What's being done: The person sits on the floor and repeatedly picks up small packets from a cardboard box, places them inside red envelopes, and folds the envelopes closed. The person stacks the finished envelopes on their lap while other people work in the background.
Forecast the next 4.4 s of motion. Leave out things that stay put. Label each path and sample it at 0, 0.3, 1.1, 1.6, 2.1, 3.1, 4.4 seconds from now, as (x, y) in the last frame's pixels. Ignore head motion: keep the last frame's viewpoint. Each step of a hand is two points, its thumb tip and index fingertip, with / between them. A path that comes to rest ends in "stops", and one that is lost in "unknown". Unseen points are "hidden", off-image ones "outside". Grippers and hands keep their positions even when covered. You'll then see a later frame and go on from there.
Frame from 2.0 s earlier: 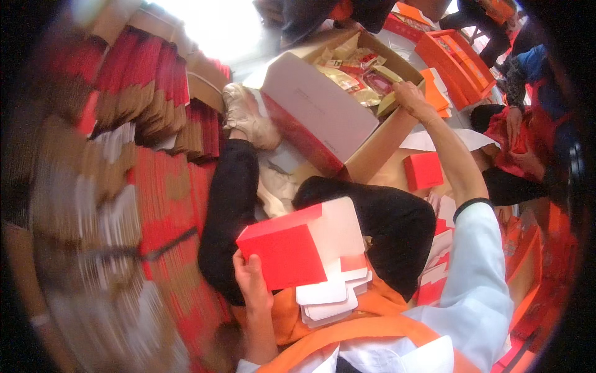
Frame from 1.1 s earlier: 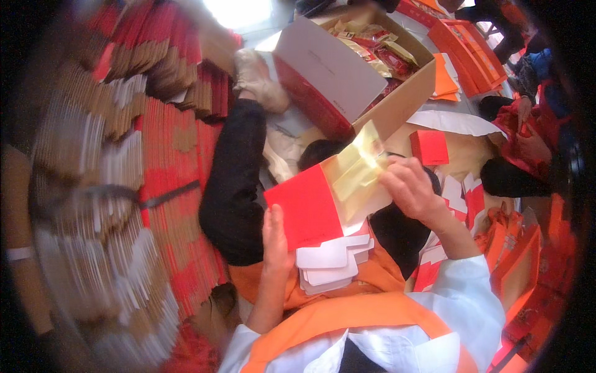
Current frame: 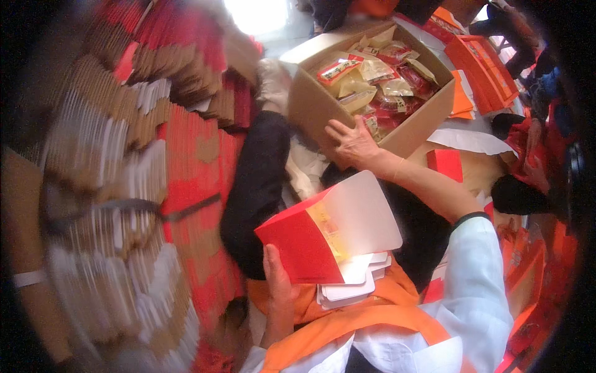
small red paper box: (305, 242) (311, 238) (328, 238) (342, 233) (351, 292) (354, 295) (355, 296)
gold snack packet: (328, 228) (337, 224) (359, 221) (348, 205) (350, 280) hidden hidden
large cardboard box: (371, 93) (372, 91) (388, 134) stops
left hand: (266, 246)/(279, 232) (274, 241)/(288, 229) (292, 241)/(303, 227) (314, 261)/(301, 245) (330, 264)/(334, 263) (340, 283)/(336, 275) (337, 284)/(332, 263)
right hand: (345, 156)/(342, 148) (346, 145)/(342, 139) (361, 137)/(353, 129) (369, 231)/(396, 184) (369, 260)/(360, 261) (373, 275)/(369, 264) (371, 265)/(359, 265)

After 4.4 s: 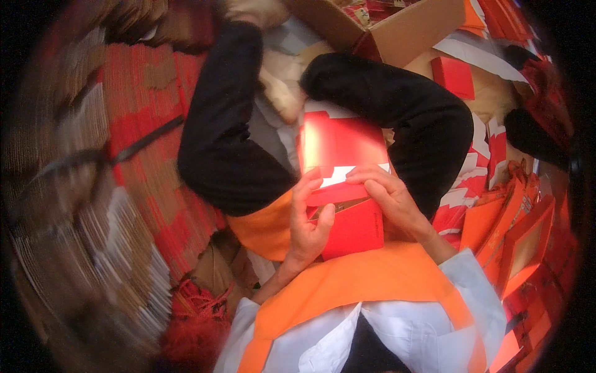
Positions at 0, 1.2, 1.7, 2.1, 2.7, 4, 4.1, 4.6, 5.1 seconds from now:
small red paper box: (349, 222) (351, 226) (352, 229) (361, 234) (471, 70) (463, 78) stops
stack of flat red and white box blanks: (343, 146) (343, 146) (343, 146) (343, 146) (348, 155) (322, 92) (309, 77) (299, 85) (302, 86)
left hand: (327, 207)/(318, 180) (326, 209)/(330, 204) (336, 220)/(330, 218) (339, 226)/(336, 223) (322, 148)/(308, 127) (296, 123)/(268, 103) (291, 98)/(269, 84) (290, 110)/(257, 103) (247, 105)/(261, 94)
right hand: (368, 183)/(353, 182) (371, 194)/(358, 196) (372, 217)/(358, 212) (376, 228)/(362, 219) (491, 94)/(486, 87) (366, 85)/(362, 69) (343, 60)/(347, 49) (326, 80)/(343, 49) (387, 97)/(379, 87)

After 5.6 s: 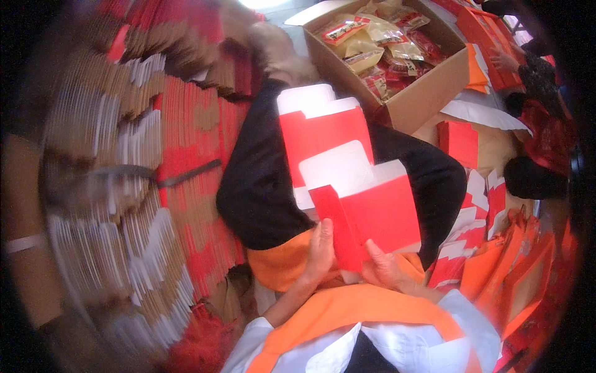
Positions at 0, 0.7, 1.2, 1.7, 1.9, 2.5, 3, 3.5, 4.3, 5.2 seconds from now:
small red paper box: (368, 214) (353, 243) (351, 266) (354, 262) (355, 264) (357, 262) (356, 268) (307, 184) (330, 171) (330, 194)
gold snack packet: (363, 59) (363, 59) (363, 59) (363, 59) (363, 59) (363, 59) (363, 59) (360, 52) (374, 116) (345, 160)
left hand: (326, 221)/(336, 216) (341, 250)/(320, 223) (329, 256)/(327, 243) (338, 250)/(333, 238) (338, 249)/(335, 238) (337, 254)/(338, 241) (342, 252)/(337, 242) (268, 185)/(263, 176) (296, 192)/(285, 179) (304, 215)/(292, 202)
right hand: (367, 241)/(360, 222) (393, 211)/(392, 181) (372, 243)/(367, 246) (368, 238)/(366, 227) (369, 236)/(364, 234) (377, 230)/(362, 229) (368, 250)/(358, 246) (374, 66)/(359, 52) (383, 130)/(400, 98) (378, 201)/(378, 173)

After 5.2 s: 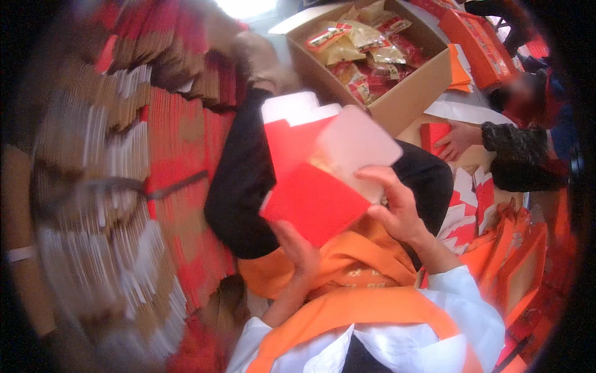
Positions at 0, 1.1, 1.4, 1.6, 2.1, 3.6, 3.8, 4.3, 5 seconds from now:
small red paper box: (317, 200) (348, 271) (349, 272) (348, 272) (348, 270) (349, 269) stops
left hand: (292, 222)/(279, 211) (334, 279)/(314, 259) (334, 266)/(331, 254) (331, 263)/(333, 251) (325, 263)/(326, 249) (322, 263)/(329, 252) (322, 263)/(329, 251) (323, 264)/(331, 251) (341, 262)/(339, 252)
right hand: (365, 205)/(364, 177) (368, 268)/(373, 243) (364, 258)/(364, 242) (366, 253)/(360, 248) (368, 244)/(355, 241) (370, 247)/(358, 246) (369, 246)/(358, 245) (365, 245)/(354, 240) (364, 233)/(354, 235)

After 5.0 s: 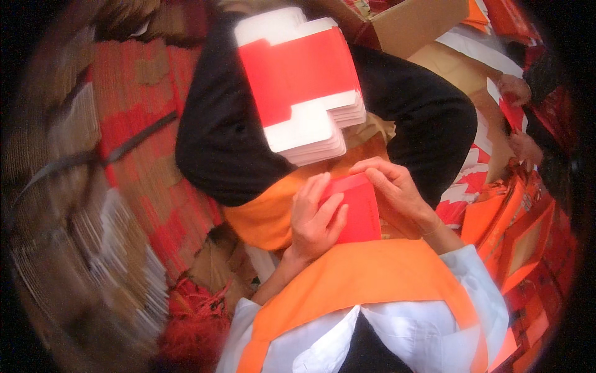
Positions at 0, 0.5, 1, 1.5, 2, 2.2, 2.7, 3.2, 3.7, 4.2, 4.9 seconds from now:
small red paper box: (354, 211) (359, 216) (354, 215) (349, 217) (342, 223) (339, 225) (511, 103) (456, 73) stops
small red paper box: hidden hidden hidden hidden hidden hidden hidden hidden hidden (297, 85) (349, 156)
left hand: (341, 207)/(337, 194) (345, 208)/(344, 201) (338, 206)/(331, 203) (326, 211)/(323, 207) (321, 217)/(320, 217) (322, 219)/(321, 218) (277, 149)/(261, 130) (291, 95)/(255, 82) (287, 94)/(255, 83) (280, 124)/(280, 119) (343, 167)/(324, 144)
right hand: (367, 172)/(355, 174) (367, 179)/(356, 178) (374, 185)/(360, 187) (374, 197)/(363, 195) (368, 207)/(360, 205) (370, 214)/(362, 208) (519, 119)/(513, 103) (484, 94)/(492, 75) (310, 121)/(305, 91) (361, 124)/(346, 115) (341, 187)/(340, 179)

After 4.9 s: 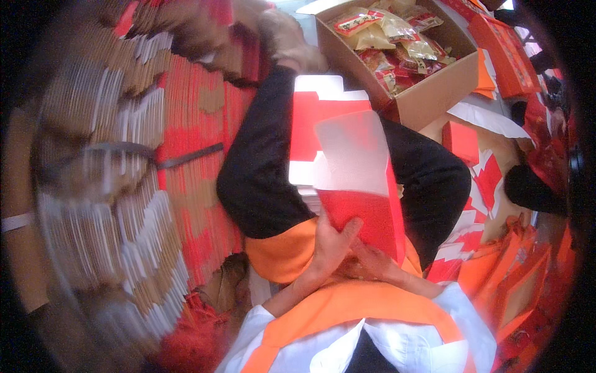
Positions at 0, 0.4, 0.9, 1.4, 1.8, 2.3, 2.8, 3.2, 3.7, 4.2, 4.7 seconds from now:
small red paper box: (361, 210) (344, 223) (352, 256) (356, 246) (358, 249) (357, 248) (360, 246) (356, 250) (315, 178) (299, 158) (305, 160)
gold snack packet: hidden hidden hidden hidden hidden hidden hidden hidden (400, 35) (381, 29) (422, 112)
left hand: (357, 217)/(343, 198) (337, 237)/(318, 216) (340, 259)/(336, 235) (342, 239)/(334, 224) (347, 238)/(343, 221) (337, 232)/(340, 220) (336, 229)/(335, 226) (343, 235)/(335, 231) (279, 176)/(266, 163) (263, 171)/(260, 161) (267, 180)/(254, 164)
right hand: (351, 236)/(350, 230) (395, 248)/(385, 230) (368, 243)/(373, 240) (370, 233)/(370, 223) (370, 227)/(368, 216) (370, 220)/(361, 220) (381, 216)/(363, 212) (374, 232)/(364, 229) (386, 52)/(381, 38) (397, 46)/(396, 29) (437, 135)/(443, 107)

